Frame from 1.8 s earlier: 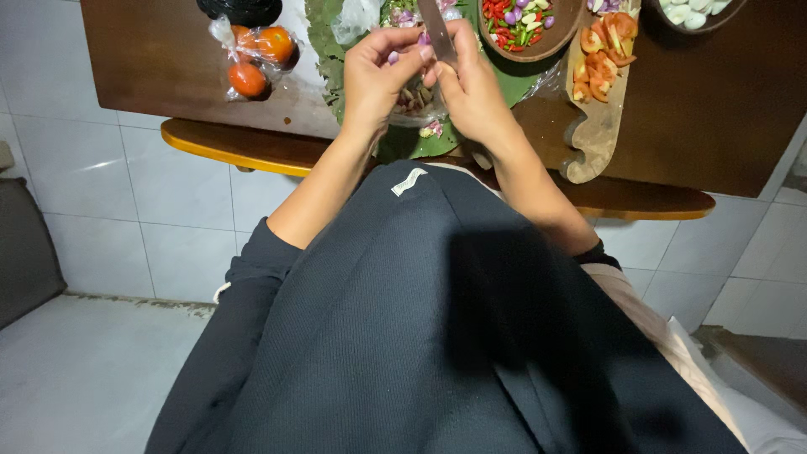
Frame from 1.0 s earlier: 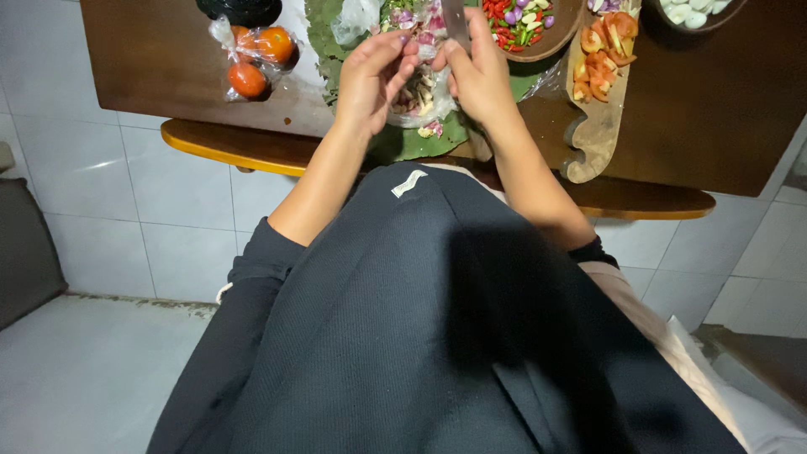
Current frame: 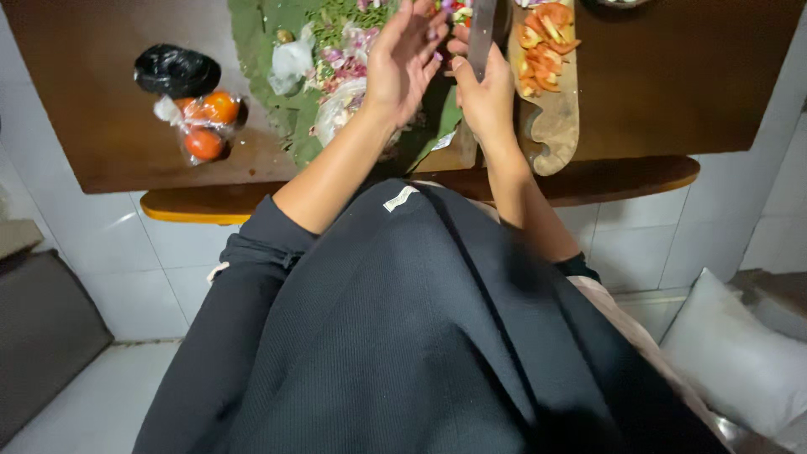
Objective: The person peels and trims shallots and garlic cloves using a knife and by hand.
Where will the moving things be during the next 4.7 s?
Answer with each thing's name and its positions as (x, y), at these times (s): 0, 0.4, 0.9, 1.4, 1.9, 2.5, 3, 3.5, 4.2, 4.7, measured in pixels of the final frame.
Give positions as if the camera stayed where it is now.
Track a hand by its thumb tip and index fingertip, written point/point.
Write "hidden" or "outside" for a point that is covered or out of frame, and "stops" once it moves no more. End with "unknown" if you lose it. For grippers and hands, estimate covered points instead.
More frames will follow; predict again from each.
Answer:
kitchen knife with wooden handle: (478, 57) (490, 59) (391, 89) (346, 108) (361, 92) (352, 86) (351, 82) (360, 63) (375, 57) (344, 65)
pale garlic clove: hidden hidden hidden hidden hidden (347, 82) (349, 83) (352, 72) (329, 56) (333, 56)
left hand: (400, 12)/(433, 1) (415, 46)/(427, 31) (332, 103)/(332, 96) (344, 128)/(343, 119) (348, 121)/(353, 111) (346, 86)/(340, 82) (345, 87)/(343, 88) (347, 79)/(347, 64) (319, 61)/(326, 44) (330, 62)/(328, 52)
right hand: (458, 58)/(461, 29) (470, 65)/(480, 32) (379, 106)/(373, 89) (359, 125)/(354, 109) (365, 116)/(368, 108) (362, 107)/(352, 75) (362, 99)/(354, 75) (362, 78)/(360, 63) (360, 67)/(355, 44) (348, 78)/(339, 53)

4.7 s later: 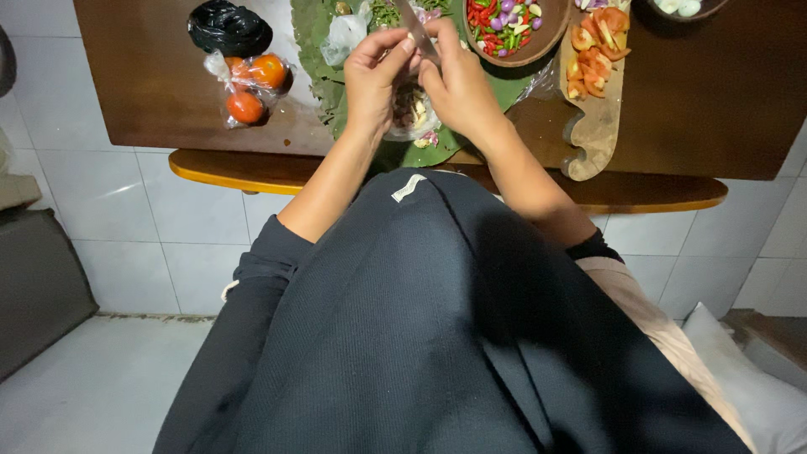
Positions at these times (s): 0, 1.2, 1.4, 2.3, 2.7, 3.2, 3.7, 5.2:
kitchen knife with wooden handle: (426, 48) (435, 51) (431, 53) (456, 55) (463, 42) (545, 55) (479, 67) (431, 75)
pale garlic clove: (411, 39) (414, 42) (413, 42) (400, 44) (410, 49) (505, 27) hidden hidden
clear plastic bag of garlic and shallots: (410, 111) (410, 111) (410, 111) (410, 111) (410, 111) (410, 111) (410, 111) (412, 86)
left hand: (407, 44)/(406, 35) (413, 49)/(413, 31) (412, 50)/(413, 34) (396, 42)/(398, 25) (405, 53)/(401, 42) (490, 27)/(495, 12) (413, 68)/(416, 61) (398, 104)/(398, 93)
right hand: (427, 62)/(425, 35) (430, 68)/(427, 38) (427, 72)/(426, 43) (437, 52)/(444, 17) (443, 41)/(459, 31) (522, 47)/(535, 29) (462, 77)/(458, 56) (429, 92)/(435, 83)

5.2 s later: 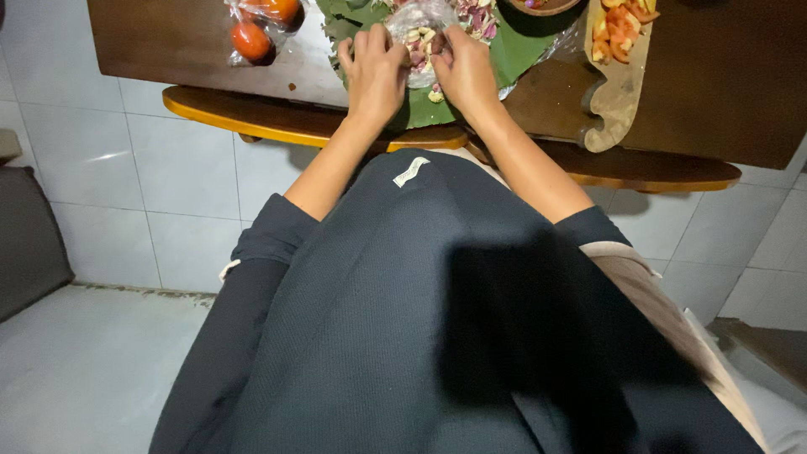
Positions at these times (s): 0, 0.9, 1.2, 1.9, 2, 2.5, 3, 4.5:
kitchen knife with wooden handle: (439, 38) (429, 15) (438, 13) outside outside outside outside outside
small purple shallot: hidden (417, 11) (423, 6) (431, 3) (431, 5) outside outside outside
left hand: (402, 68)/(403, 54) (413, 14)/(413, 6) (417, 7)/(418, 5) (425, 5)/outside (430, 12)/outside (417, 1)/outside outside outside
right hand: (436, 56)/(442, 47) (435, 40)/(434, 1) (440, 28)/outside (438, 6)/outside (435, 4)/outside outside (434, 12)/outside (440, 10)/outside

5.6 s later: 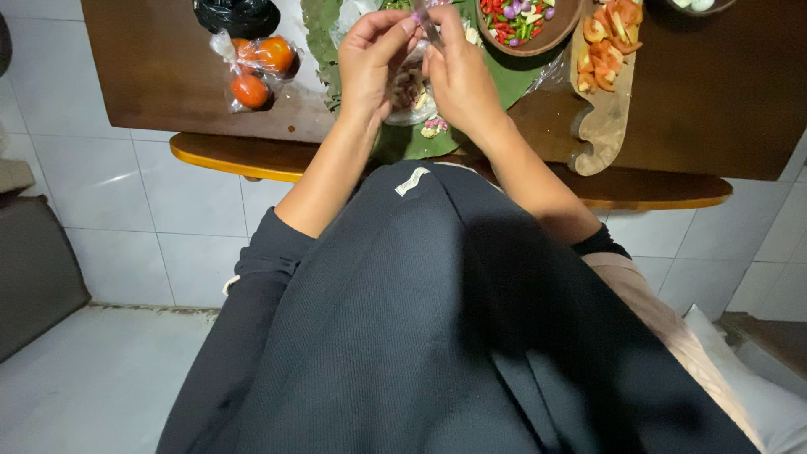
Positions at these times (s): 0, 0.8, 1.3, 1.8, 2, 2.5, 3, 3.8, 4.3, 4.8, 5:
kitchen knife with wooden handle: (430, 32) (434, 29) (437, 31) (458, 29) (458, 24) (453, 28) (427, 36) (439, 39) (448, 33) (466, 23) (474, 23)
small purple shallot: (415, 19) (426, 33) (427, 30) (416, 28) (412, 26) (414, 31) (414, 29) (416, 25) (411, 25) (412, 33) (425, 34)
left hand: (407, 23)/(405, 14) (422, 40)/(421, 31) (419, 31)/(426, 23) (412, 31)/(416, 19) (404, 29)/(410, 16) (412, 39)/(406, 22) (411, 39)/(407, 23) (402, 30)/(407, 15) (403, 28)/(406, 15) (404, 38)/(404, 25) (420, 39)/(417, 27)
right hand: (435, 50)/(430, 16) (431, 41)/(432, 6) (436, 43)/(439, 20) (447, 37)/outside (448, 22)/(443, 8) (443, 32)/outside (429, 52)/(431, 27) (427, 55)/(429, 15) (441, 53)/outside (444, 24)/(456, 3) (458, 26)/outside

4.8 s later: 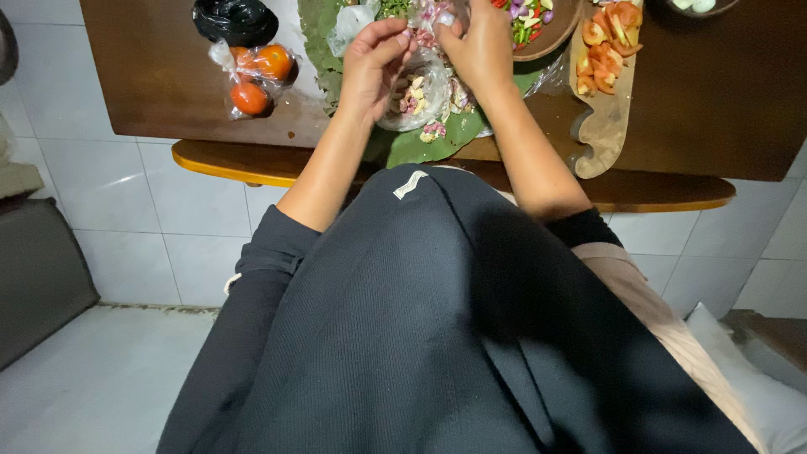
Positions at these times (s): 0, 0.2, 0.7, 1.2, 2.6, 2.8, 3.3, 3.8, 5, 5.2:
kitchen knife with wooden handle: (464, 23) (472, 22) (547, 12) (487, 53) (420, 63) (420, 61) (432, 45) (442, 38) (427, 43) (429, 43)
small purple shallot: (410, 33) (423, 33) outside hidden hidden hidden hidden hidden hidden hidden
pale garlic clove: hidden hidden hidden hidden (412, 51) (413, 52) (427, 50) (425, 41) (410, 29) (410, 33)
left hand: (402, 38)/(402, 24) (417, 38)/(415, 26) outside (411, 76)/(416, 67) (407, 52)/(406, 43) (411, 55)/(408, 49) (423, 55)/(421, 47) (413, 43)/(422, 29) (406, 34)/(408, 19) (407, 41)/(407, 23)
right hand: (442, 23)/(453, 2) (456, 26)/outside (522, 20)/outside (473, 70)/(474, 36) (424, 79)/(417, 44) (427, 73)/(423, 45) (431, 57)/(431, 35) (437, 51)/(436, 24) (423, 56)/(421, 26) (424, 55)/(421, 27)

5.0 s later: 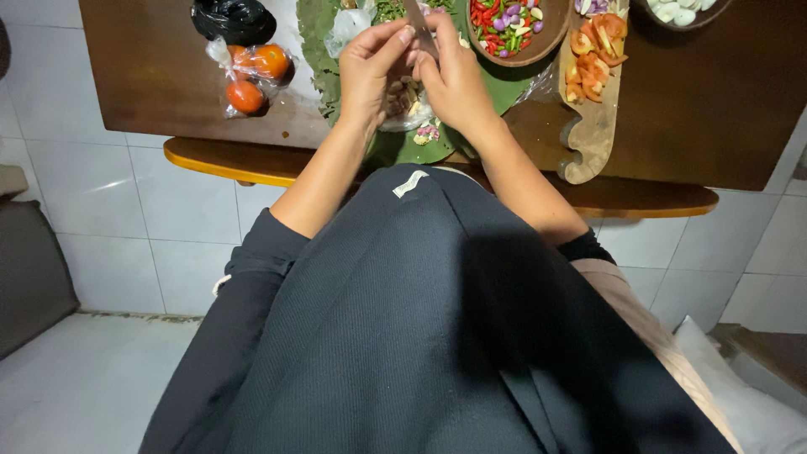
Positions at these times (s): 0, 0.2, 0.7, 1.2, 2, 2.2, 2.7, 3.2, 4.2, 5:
kitchen knife with wooden handle: (426, 42) (428, 42) (417, 47) (421, 50) (432, 42) (436, 41) (433, 44) (445, 51) (483, 55) (447, 70)
pale garlic clove: (410, 30) (409, 34) (406, 38) (416, 46) (427, 44) (426, 46) (421, 46) (419, 43) (455, 51) hidden
left hand: (406, 34)/(408, 20) (407, 41)/(407, 24) (404, 46)/(406, 40) (414, 50)/(415, 42) (424, 53)/(422, 38) (417, 51)/(420, 41) (421, 52)/(419, 36) (406, 48)/(409, 33) (448, 51)/(446, 49) (399, 83)/(405, 75)
right hand: (422, 54)/(420, 25) (423, 54)/(421, 26) (425, 64)/(420, 22) (427, 62)/(427, 30) (434, 53)/(437, 31) (434, 53)/(440, 30) (429, 57)/(435, 39) (429, 58)/(427, 37) (467, 54)/(465, 44) (434, 83)/(431, 66)

